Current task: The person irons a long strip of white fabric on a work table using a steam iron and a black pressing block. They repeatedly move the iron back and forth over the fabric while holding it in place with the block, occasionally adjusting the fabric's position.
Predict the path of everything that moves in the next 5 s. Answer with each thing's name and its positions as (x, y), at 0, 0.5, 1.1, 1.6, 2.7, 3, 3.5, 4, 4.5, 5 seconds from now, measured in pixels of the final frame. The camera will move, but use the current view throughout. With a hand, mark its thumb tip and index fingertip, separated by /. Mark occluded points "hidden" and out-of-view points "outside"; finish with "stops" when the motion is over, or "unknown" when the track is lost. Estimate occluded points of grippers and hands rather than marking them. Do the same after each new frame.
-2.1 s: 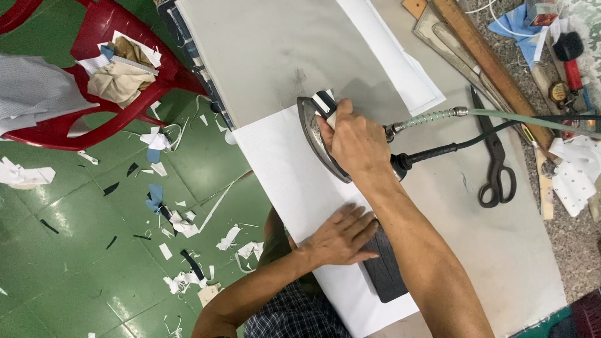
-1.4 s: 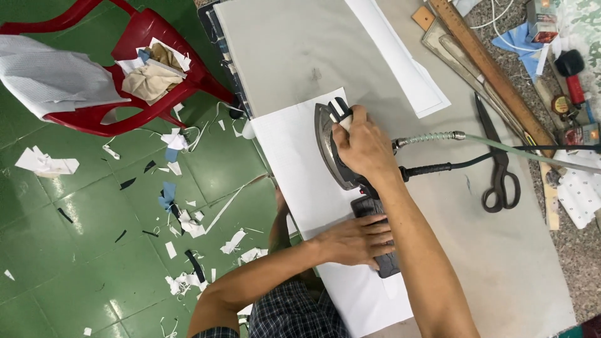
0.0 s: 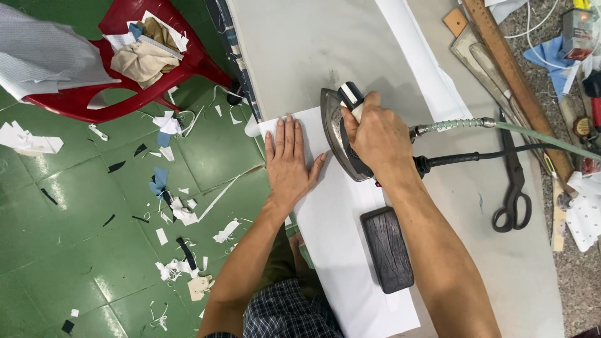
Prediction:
steam iron: (356, 137) (354, 129) (354, 131) (363, 156) (356, 143) (356, 143) (362, 157) (354, 144) (346, 123) (343, 116)
black pressing block: (387, 250) (387, 250) (387, 250) (387, 250) (387, 250) (387, 250) (385, 250) (373, 228) (371, 212) (371, 209)
left hand: (326, 154)/(299, 121) (326, 154)/(298, 120) (325, 154)/(298, 120) (324, 153)/(298, 121) (325, 154)/(298, 122) (382, 264)/(387, 233) (381, 290)/(411, 269) (374, 267)/(392, 248) (371, 248)/(390, 231) (371, 251)/(396, 227)
right hand: (341, 112)/(367, 117) (340, 104)/(365, 107) (342, 104)/(364, 106) (347, 130)/(366, 133) (343, 117)/(365, 116) (348, 119)/(367, 107) (343, 136)/(367, 137) (341, 121)/(363, 122) (333, 101)/(357, 100) (329, 92)/(354, 97)

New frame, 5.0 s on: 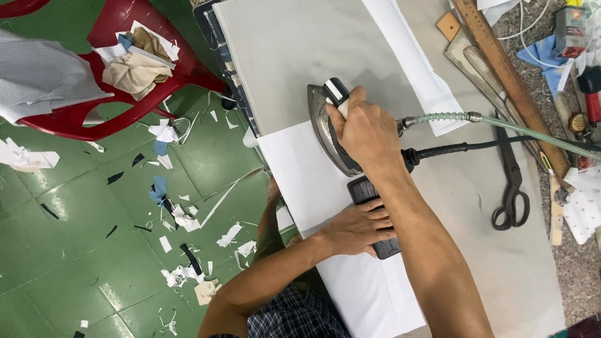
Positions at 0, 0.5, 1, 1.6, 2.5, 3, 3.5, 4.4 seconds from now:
steam iron: (344, 131) (340, 123) (337, 115) (335, 107) (330, 97) (328, 92) (326, 89) (324, 85)
right hand: (329, 108)/(353, 111) (325, 99)/(350, 100) (322, 92)/(348, 91) (320, 82)/(345, 81) (314, 71)/(342, 68) (312, 62)/(342, 62) (310, 59)/(339, 60) (307, 54)/(337, 55)

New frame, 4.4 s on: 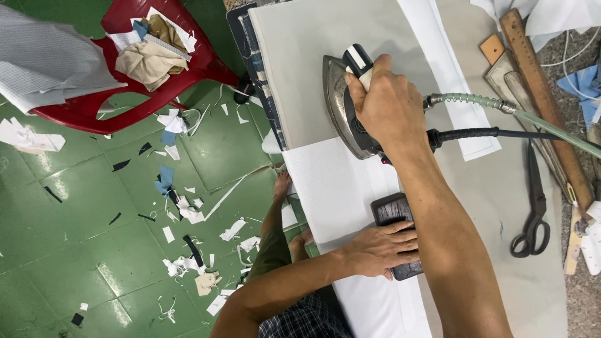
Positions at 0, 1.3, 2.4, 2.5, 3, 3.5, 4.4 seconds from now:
steam iron: (362, 108) (441, 256) (413, 304) (414, 309) (415, 313) (417, 310) (413, 304)
black pressing block: (397, 236) (357, 138) stops
left hand: (394, 282)/(429, 251) (351, 163)/(391, 155) outside outside outside outside outside/(407, 332)
right hand: (348, 76)/(379, 78) (430, 249)/(453, 243) (405, 287)/(418, 286) (409, 292)/(420, 289) (409, 297)/(423, 287) (414, 294)/(419, 287) (403, 288)/(417, 282)

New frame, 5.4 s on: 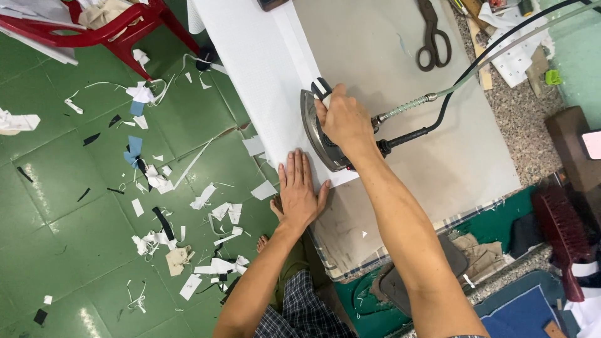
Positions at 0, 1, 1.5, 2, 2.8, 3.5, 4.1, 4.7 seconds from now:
steam iron: (334, 130) (338, 144) stops
left hand: (329, 182)/(306, 153) (329, 181)/(305, 153) (330, 181)/(305, 154) (328, 177)/(303, 150) (325, 162)/(298, 137) stops
right hand: (318, 103)/(335, 104) (317, 120)/(342, 117) (348, 176)/(346, 138) (325, 122)/(344, 108) (321, 124)/(342, 113) stops

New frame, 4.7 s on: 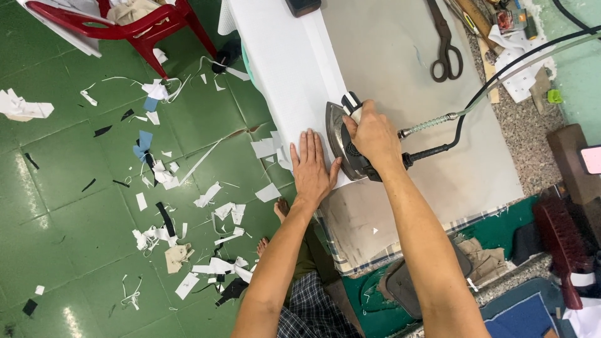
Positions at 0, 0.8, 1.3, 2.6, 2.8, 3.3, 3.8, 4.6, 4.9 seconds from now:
left hand: (342, 158)/(317, 133) (343, 159)/(317, 134) (342, 159)/(317, 133) (343, 158)/(317, 133) (342, 158)/(317, 133) (342, 158)/(318, 133) (350, 167)/(314, 134) (346, 173)/(318, 143) (347, 172)/(317, 144)

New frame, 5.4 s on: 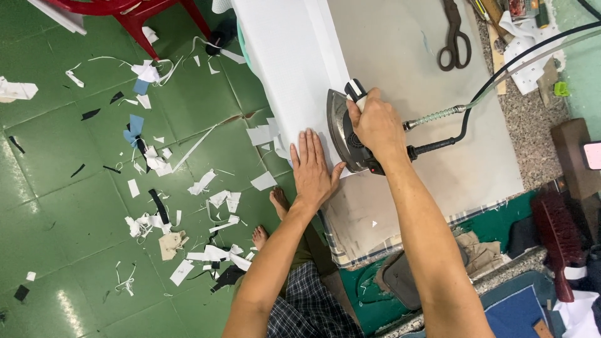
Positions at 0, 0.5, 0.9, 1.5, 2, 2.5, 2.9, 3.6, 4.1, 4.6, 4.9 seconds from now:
steam iron: (356, 131) (355, 130) (355, 130) (357, 129) (367, 123) (374, 112) (366, 121) (426, 175) (448, 178) (440, 176) (440, 177)
black pressing block: outside outside outside outside outside outside outside (349, 130) (350, 143) stops
left hand: (347, 163)/(316, 133) (346, 163)/(316, 133) (346, 163)/(316, 133) (347, 162)/(317, 133) (331, 172)/(325, 138) outside outside (341, 137)/(374, 139) (342, 152)/(377, 153) stops
right hand: (350, 104)/(367, 109) (351, 103)/(368, 108) (348, 105)/(368, 109) (348, 106)/(369, 110) (351, 103)/(372, 110) (355, 104)/(373, 107) (355, 117)/(366, 114) (430, 167)/(451, 174) (432, 198)/(452, 186) (410, 190)/(443, 186) (415, 206)/(441, 190)

